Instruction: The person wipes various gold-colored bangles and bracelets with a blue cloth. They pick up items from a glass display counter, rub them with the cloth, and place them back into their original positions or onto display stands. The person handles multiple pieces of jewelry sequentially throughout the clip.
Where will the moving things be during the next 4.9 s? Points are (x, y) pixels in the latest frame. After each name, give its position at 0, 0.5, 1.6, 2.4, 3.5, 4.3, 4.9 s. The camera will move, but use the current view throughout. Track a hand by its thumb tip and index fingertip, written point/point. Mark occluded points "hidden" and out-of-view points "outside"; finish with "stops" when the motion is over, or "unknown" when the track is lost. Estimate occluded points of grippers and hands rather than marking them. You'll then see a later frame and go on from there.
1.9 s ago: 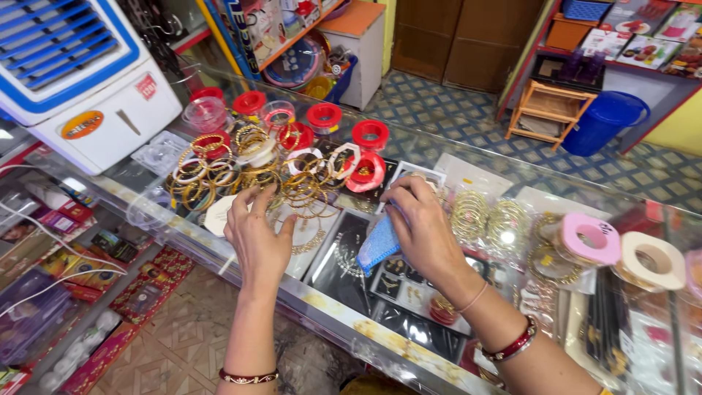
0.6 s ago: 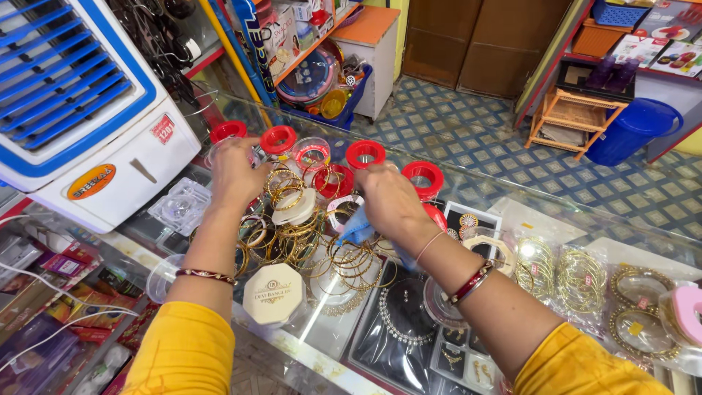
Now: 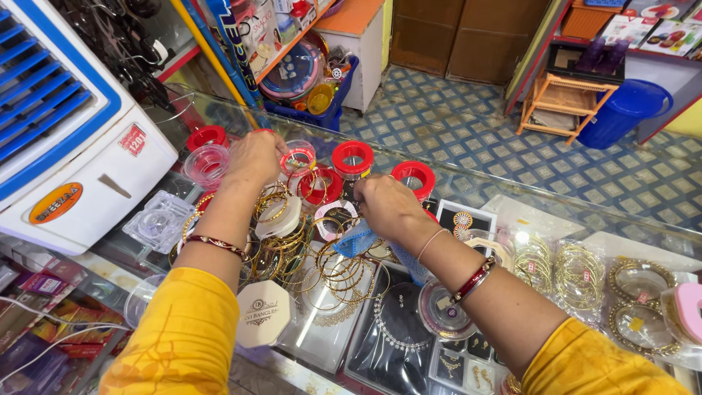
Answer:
blue cloth: (358, 239) (360, 253) outside outside outside stops
clear bangle box with red ring: (297, 159) (304, 155) (589, 320) (592, 342) (631, 371) stops
set of gold bangles: (340, 267) (340, 267) (340, 267) (340, 267) (340, 267) (357, 272) (360, 270)
left hand: (273, 165)/(284, 152) (288, 168)/(290, 164) (509, 304)/(522, 300) (531, 330)/(540, 326) (337, 286)/(332, 245) (333, 266)/(324, 235) (341, 277)/(336, 242)
right hand: (368, 205)/(363, 200) (367, 215)/(356, 207) (565, 302)/(569, 288) (573, 356)/(579, 349) (381, 297)/(365, 284) (374, 279)/(372, 267) (376, 265)/(376, 256)

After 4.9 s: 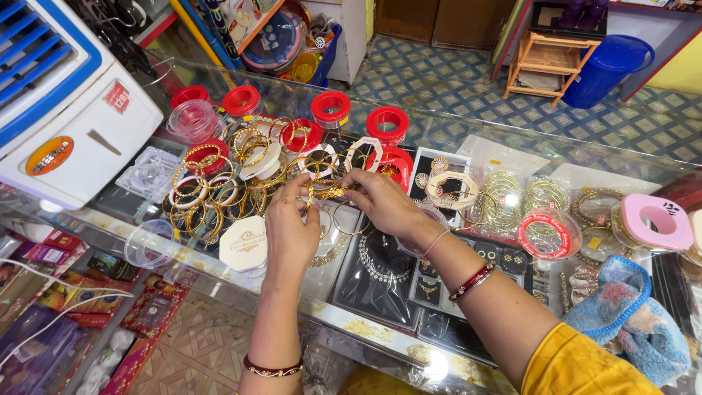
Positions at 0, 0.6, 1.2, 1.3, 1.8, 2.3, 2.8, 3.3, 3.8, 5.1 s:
set of gold bangles: (325, 191) (331, 178) (349, 170) (355, 167) (452, 175) (551, 224) (579, 236) (583, 239) (620, 259) (675, 285)
left hand: (313, 206)/(306, 173) (315, 181)/(309, 154) (330, 170)/(326, 145) (335, 166)/(333, 139) (394, 178)/(380, 144) (490, 198)/(497, 175) (499, 197)/(513, 186) (498, 187)/(518, 181) (549, 233)/(540, 183) (557, 254)/(556, 225)
right hand: (345, 195)/(346, 188) (342, 188)/(344, 184) (347, 177)/(338, 179) (353, 179)/(343, 174) (426, 179)/(425, 167) (512, 226)/(506, 217) (529, 243)/(528, 236) (526, 244)/(552, 210) (529, 269)/(544, 198) (526, 285)/(559, 216)

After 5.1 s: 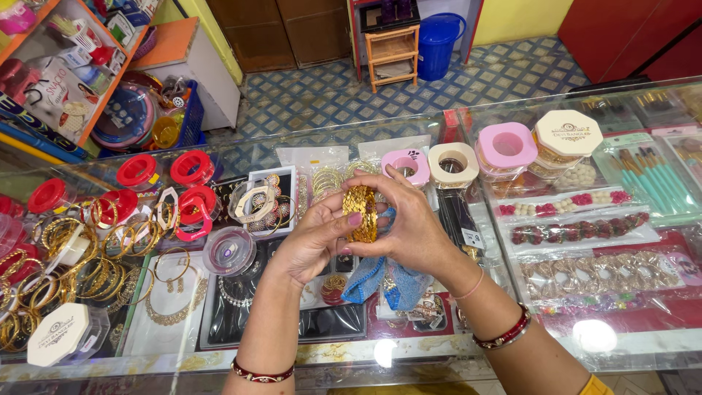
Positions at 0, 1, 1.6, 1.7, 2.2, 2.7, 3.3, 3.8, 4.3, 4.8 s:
blue cloth: (386, 281) (363, 237) (367, 247) (373, 238) (356, 237) (348, 230) (339, 181) (364, 216) (354, 172) (375, 246)
set of gold bangles: (360, 213) (356, 197) (361, 197) (361, 197) (341, 195) (350, 194) (348, 213) (360, 222) (364, 198) (368, 195)
left hand: (358, 215)/(370, 189) (360, 197)/(353, 178) (368, 227)/(368, 178) (368, 229)/(363, 176) (341, 195)/(350, 184) (354, 203)/(346, 178) (355, 205)/(342, 173) (361, 241)/(338, 176) (372, 217)/(359, 201) (359, 215)/(367, 218)
right hand: (349, 249)/(350, 183) (370, 224)/(361, 185) (372, 209)/(354, 186) (382, 197)/(365, 179) (355, 216)/(349, 206) (372, 227)/(350, 216) (366, 214)/(355, 174) (371, 213)/(360, 188) (379, 194)/(363, 162) (372, 197)/(362, 185)

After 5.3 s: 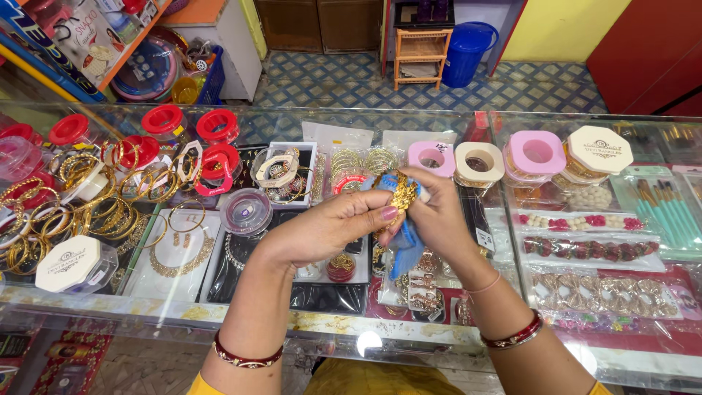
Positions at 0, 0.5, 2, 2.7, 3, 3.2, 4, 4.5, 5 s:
blue cloth: (404, 236) (414, 151) (434, 194) (450, 193) (448, 189) (444, 188) (385, 194) (373, 208) (369, 202)
clear bangle box with red ring: (351, 187) (351, 187) (351, 187) (351, 187) (351, 187) (355, 191) (361, 158) (380, 164) (376, 166)
set of gold bangles: (401, 195) (400, 182) (373, 201) (396, 220) (386, 231) stops
left hand: (393, 214)/(388, 237) (400, 193)/(402, 215) (374, 215)/(375, 223) (386, 249)/(389, 230) (344, 221)/(345, 186) (342, 212)/(337, 200) (340, 159)/(362, 139) (343, 153)/(382, 141) (345, 149)/(379, 139)
right hand: (395, 191)/(385, 180) (414, 182)/(404, 155) (433, 185)/(436, 159) (446, 179)/(454, 156) (446, 173)/(457, 149) (458, 173)/(469, 149) (386, 193)/(396, 160) (395, 219)/(368, 200) (381, 209)/(369, 186)

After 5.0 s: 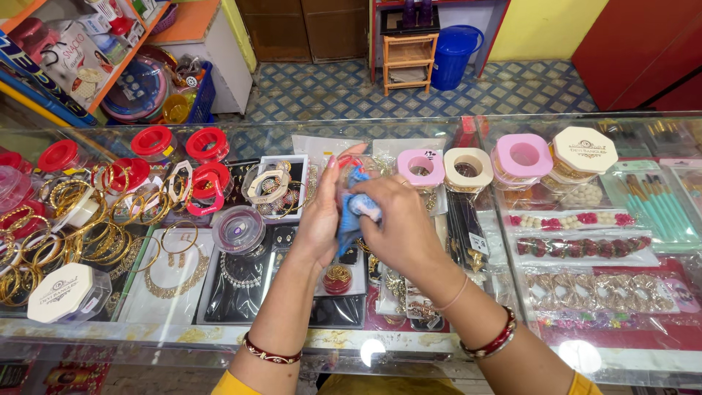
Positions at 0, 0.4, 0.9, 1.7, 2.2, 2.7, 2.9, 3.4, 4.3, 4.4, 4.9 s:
blue cloth: (355, 208) (352, 219) (351, 171) (358, 193) (352, 193) (378, 203) (413, 202) (463, 229) stops
clear bangle box with red ring: (352, 173) (355, 176) (352, 185) (347, 199) (346, 206) (340, 187) (328, 189) (342, 187) (337, 191) stops
set of gold bangles: (367, 235) (367, 235) (367, 235) (367, 235) (367, 235) (367, 235) (367, 235) (367, 235) (364, 200) (357, 200) (340, 192)
left hand: (330, 159)/(363, 146) (330, 164)/(368, 153) (330, 166)/(344, 157) (342, 169)/(372, 181) (342, 169)/(370, 184) (317, 164)/(354, 170) (297, 174)/(332, 167) (317, 177)/(328, 167) (351, 218)/(360, 196) (351, 216)/(352, 201) (332, 207)/(333, 200)
right hand: (369, 215)/(355, 192) (371, 221)/(344, 196) (366, 194)/(351, 161) (380, 189)/(371, 164) (377, 193)/(363, 170) (384, 181)/(385, 164) (427, 191)/(424, 169) (395, 256)/(381, 239) (388, 218)/(384, 209) (381, 217)/(378, 206) (365, 205)/(361, 201)

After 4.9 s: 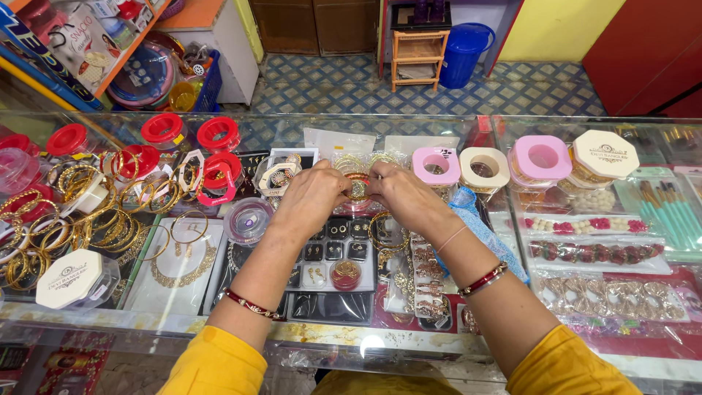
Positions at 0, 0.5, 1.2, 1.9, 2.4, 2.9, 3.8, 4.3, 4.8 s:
left hand: (342, 201)/(343, 194) (336, 201)/(344, 200) (358, 252)/(378, 239) (368, 238)/(365, 231) (338, 192)/(346, 191) (336, 195)/(346, 190) (335, 200)/(350, 192) (229, 159)/(228, 151) (177, 175)/(153, 161)
right hand: (375, 200)/(371, 196) (379, 199)/(369, 197) (400, 222)/(404, 212) (395, 236)/(390, 228) (372, 192)/(370, 189) (372, 190)/(370, 190) (384, 192)/(370, 188) (288, 169)/(279, 165) (196, 167)/(179, 154)

